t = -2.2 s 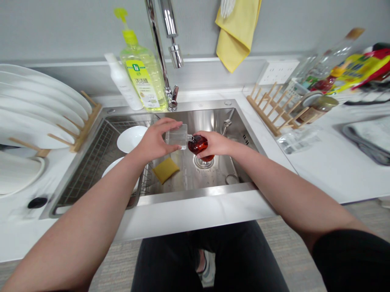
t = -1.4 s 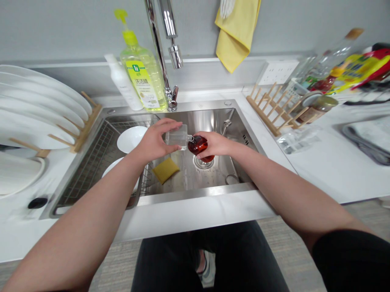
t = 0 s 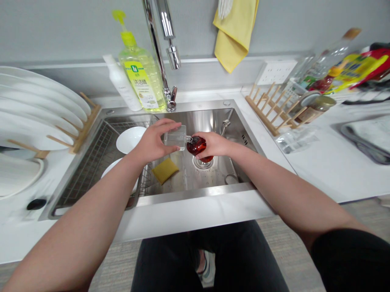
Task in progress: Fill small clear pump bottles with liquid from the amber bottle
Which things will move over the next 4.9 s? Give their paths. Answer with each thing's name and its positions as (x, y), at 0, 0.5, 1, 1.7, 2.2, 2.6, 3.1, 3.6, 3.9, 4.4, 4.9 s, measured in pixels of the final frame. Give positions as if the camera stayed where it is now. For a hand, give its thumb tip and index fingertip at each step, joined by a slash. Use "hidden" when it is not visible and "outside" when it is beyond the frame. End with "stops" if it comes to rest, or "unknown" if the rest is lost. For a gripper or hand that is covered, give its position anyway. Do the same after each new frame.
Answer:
small clear square bottle: (175, 138) (175, 138) (175, 138) (175, 139) (175, 138) (174, 137) (172, 133) (171, 134) (172, 133) (173, 132) (175, 129)
left hand: (183, 149)/(183, 126) (183, 149)/(183, 126) (181, 149)/(183, 126) (180, 149)/(183, 127) (179, 148)/(183, 126) (178, 146)/(183, 124) (178, 144)/(184, 120) (178, 145)/(184, 120) (179, 144)/(184, 120) (180, 144)/(186, 119) (179, 142)/(189, 118)
right hand: (197, 160)/(191, 141) (196, 160)/(190, 141) (196, 160)/(189, 142) (196, 161)/(189, 142) (195, 160)/(189, 141) (194, 160)/(188, 141) (192, 158)/(187, 138) (190, 159)/(185, 139) stops

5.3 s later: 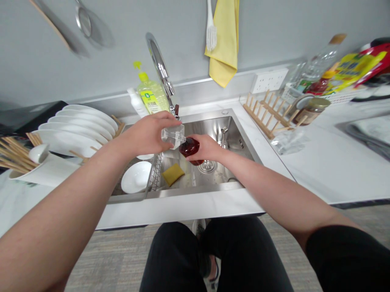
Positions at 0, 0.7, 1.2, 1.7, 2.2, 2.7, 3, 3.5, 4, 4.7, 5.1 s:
small clear square bottle: (173, 135) (176, 132) (180, 129) (181, 127) (182, 127) (181, 127) (181, 126) (180, 125) (181, 123) (184, 126) (184, 126)
left hand: (175, 145)/(184, 127) (177, 141)/(188, 121) (178, 138)/(193, 117) (180, 137)/(194, 117) (179, 134)/(190, 118) (179, 136)/(188, 118) (179, 135)/(188, 118) (178, 135)/(188, 116) (182, 132)/(185, 116) stops

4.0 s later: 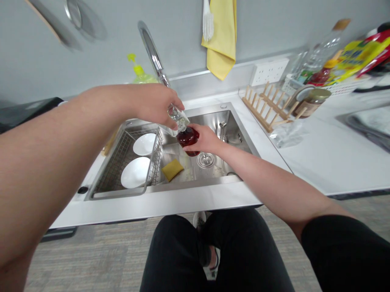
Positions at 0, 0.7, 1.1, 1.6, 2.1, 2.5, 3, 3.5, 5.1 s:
amber bottle: (189, 140) (189, 140) (189, 141) (189, 141) (189, 141) (189, 141) (190, 140) (193, 134) (312, 173)
small clear square bottle: (178, 117) (181, 120) (181, 120) (181, 119) (181, 119) (173, 121) (158, 138) (155, 140) hidden
left hand: (178, 126)/(182, 109) (176, 130)/(182, 110) (177, 128)/(179, 110) (178, 117)/(174, 108) (176, 133)/(181, 110) (171, 133)/(177, 112) (161, 142)/(154, 126) (158, 145)/(152, 131) unknown
right hand: (184, 150)/(182, 130) (184, 151)/(183, 132) (184, 150)/(183, 132) (184, 151)/(183, 132) (184, 151)/(183, 132) (185, 150)/(182, 130) (185, 149)/(185, 127) (185, 144)/(190, 120) (307, 182)/(316, 155)

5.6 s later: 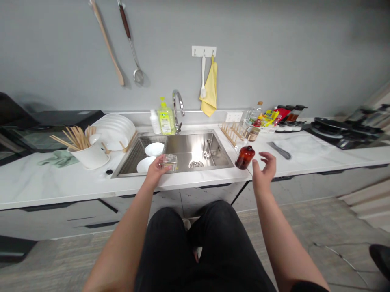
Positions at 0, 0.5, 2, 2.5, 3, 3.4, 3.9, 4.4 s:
small clear square bottle: hidden (178, 166) (183, 167) stops
white pump head with tube: hidden hidden (99, 175) (150, 164) (170, 160) (178, 164) stops
right hand: (249, 159)/(257, 152) (178, 176)/(181, 157) (184, 175)/(184, 164) stops

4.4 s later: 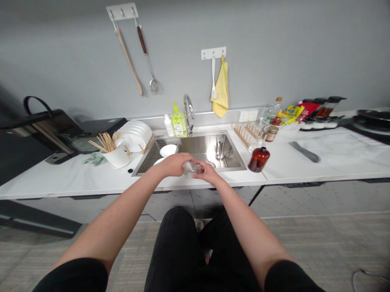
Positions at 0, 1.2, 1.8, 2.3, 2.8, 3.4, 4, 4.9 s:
small clear square bottle: (194, 169) (194, 172) (192, 172) (186, 168) (103, 178) (115, 172) stops
white pump head with tube: (186, 166) (187, 167) (185, 167) (183, 162) (101, 173) (112, 168) stops
left hand: (186, 168)/(194, 163) (187, 168)/(194, 167) (186, 170)/(191, 164) (187, 173)/(181, 163) (116, 176)/(100, 180) (133, 175)/(124, 172) (179, 166)/(177, 175) (180, 164)/(179, 174)
right hand: (191, 178)/(192, 164) (191, 179)/(192, 166) (192, 179)/(191, 167) (191, 179)/(191, 161) (192, 174)/(191, 164) (192, 173)/(191, 166) (200, 168)/(199, 163) unknown

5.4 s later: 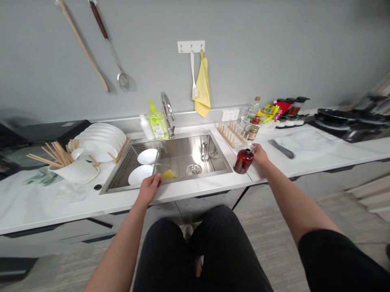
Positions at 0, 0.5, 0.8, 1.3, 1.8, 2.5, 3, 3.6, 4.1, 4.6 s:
small clear square bottle: (240, 148) (276, 172) (252, 207) (194, 262) (195, 259) (197, 261) (192, 253) (192, 253) (191, 254) (194, 243)
white pump head with tube: hidden (268, 171) (250, 197) (193, 231) (194, 238) (194, 241) (191, 237) (189, 236) (189, 236) (183, 225)
left hand: (160, 173)/(159, 185) (159, 174)/(158, 185) (174, 189)/(175, 186) (193, 243)/(204, 227) (198, 254)/(193, 215) (198, 254)/(192, 213) (200, 252)/(192, 214) (195, 250)/(190, 210) (195, 247)/(186, 213) (183, 231)/(183, 219)
right hand: (245, 153)/(251, 147) (275, 172)/(283, 166) (250, 211)/(251, 191) (202, 260)/(192, 221) (198, 263)/(195, 222) (199, 267)/(197, 224) (197, 264)/(195, 221) (195, 266)/(194, 221) (194, 266)/(193, 223) (193, 256)/(195, 218)

